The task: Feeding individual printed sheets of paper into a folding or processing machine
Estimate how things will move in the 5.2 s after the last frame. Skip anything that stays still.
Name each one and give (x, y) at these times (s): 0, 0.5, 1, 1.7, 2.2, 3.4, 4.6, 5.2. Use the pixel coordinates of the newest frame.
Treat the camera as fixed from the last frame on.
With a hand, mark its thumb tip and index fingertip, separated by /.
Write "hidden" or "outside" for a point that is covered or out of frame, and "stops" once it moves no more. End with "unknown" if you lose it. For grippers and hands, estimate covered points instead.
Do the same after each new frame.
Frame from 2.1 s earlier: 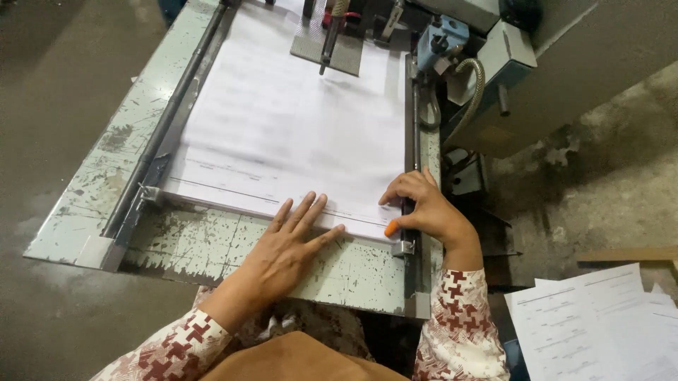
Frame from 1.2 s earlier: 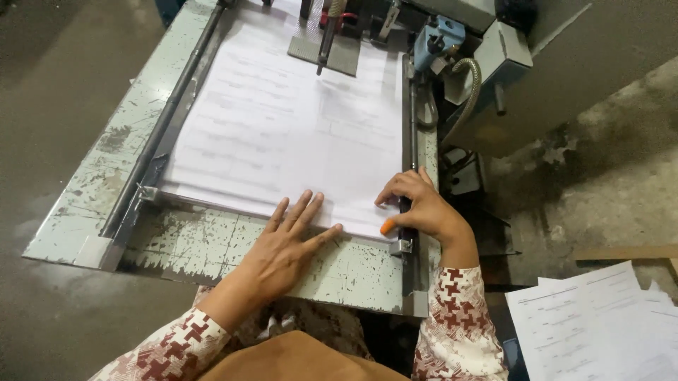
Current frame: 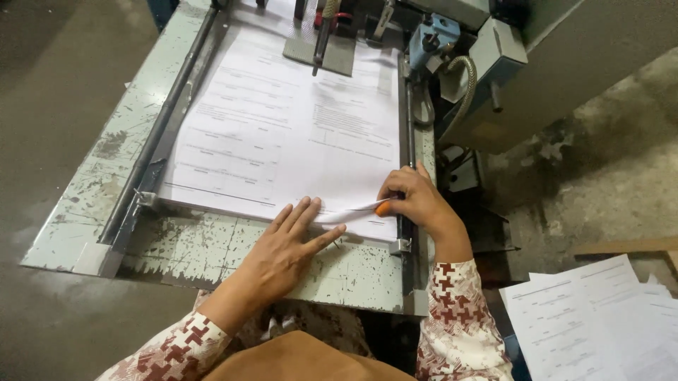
right hand: (374, 213)/(380, 202) (373, 211)/(378, 203) (375, 209)/(380, 202) (379, 235)/(379, 205) (378, 232)/(380, 203) (376, 206)/(380, 200) (375, 232)/(378, 203) (376, 209)/(379, 201)

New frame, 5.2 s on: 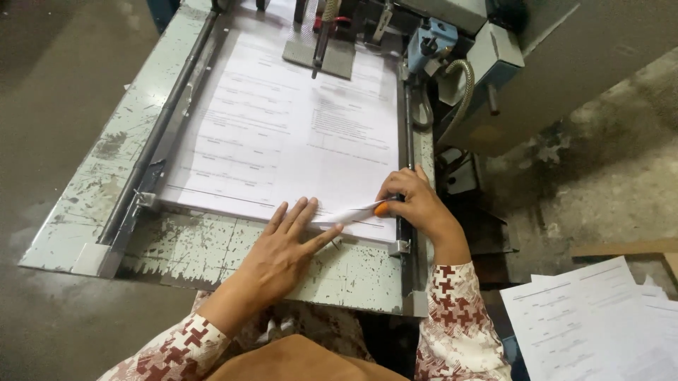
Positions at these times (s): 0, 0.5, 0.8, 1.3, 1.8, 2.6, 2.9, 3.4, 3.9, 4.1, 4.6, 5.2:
right hand: (374, 211)/(377, 204) (375, 212)/(379, 204) (372, 229)/(376, 205) (372, 214)/(378, 202) (372, 212)/(378, 203) (373, 227)/(376, 207) (375, 228)/(378, 205) (375, 233)/(378, 203) (374, 226)/(378, 202) (378, 238)/(378, 206) stops

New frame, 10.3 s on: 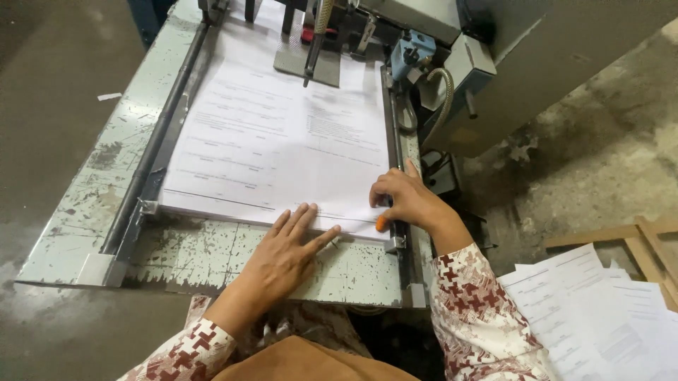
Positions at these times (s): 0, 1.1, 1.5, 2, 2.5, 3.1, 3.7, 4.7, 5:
right hand: (376, 232)/(374, 205) (373, 226)/(375, 208) (374, 236)/(377, 209) (375, 231)/(375, 207) (376, 233)/(379, 208) (377, 236)/(379, 209) (376, 231)/(379, 208) (374, 231)/(377, 210) (370, 217)/(375, 208)

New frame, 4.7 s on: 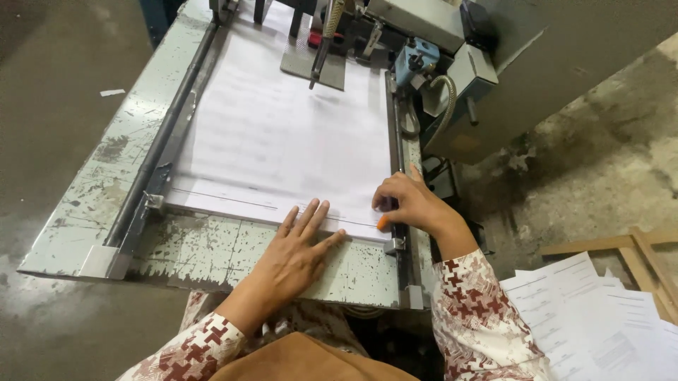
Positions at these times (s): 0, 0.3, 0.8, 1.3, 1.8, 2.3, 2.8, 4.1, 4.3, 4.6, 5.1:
right hand: (375, 231)/(378, 210) (371, 216)/(376, 208) (370, 216)/(376, 206) (373, 218)/(377, 208) (371, 217)/(376, 206) (370, 223)/(376, 209) (370, 224)/(377, 208) (376, 234)/(377, 210) (370, 218)/(374, 209) (373, 233)/(375, 211) (374, 230)/(376, 209)

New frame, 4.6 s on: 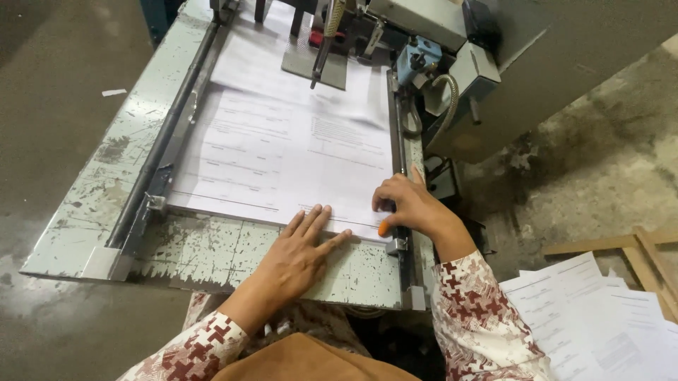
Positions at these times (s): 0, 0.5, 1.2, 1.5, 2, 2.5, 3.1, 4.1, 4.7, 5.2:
right hand: (375, 234)/(377, 211) (376, 231)/(378, 209) (375, 217)/(378, 208) (374, 223)/(378, 209) (373, 221)/(376, 208) (374, 216)/(377, 207) (377, 232)/(379, 210) (377, 230)/(378, 210) (372, 213)/(375, 205) (376, 215)/(376, 208)

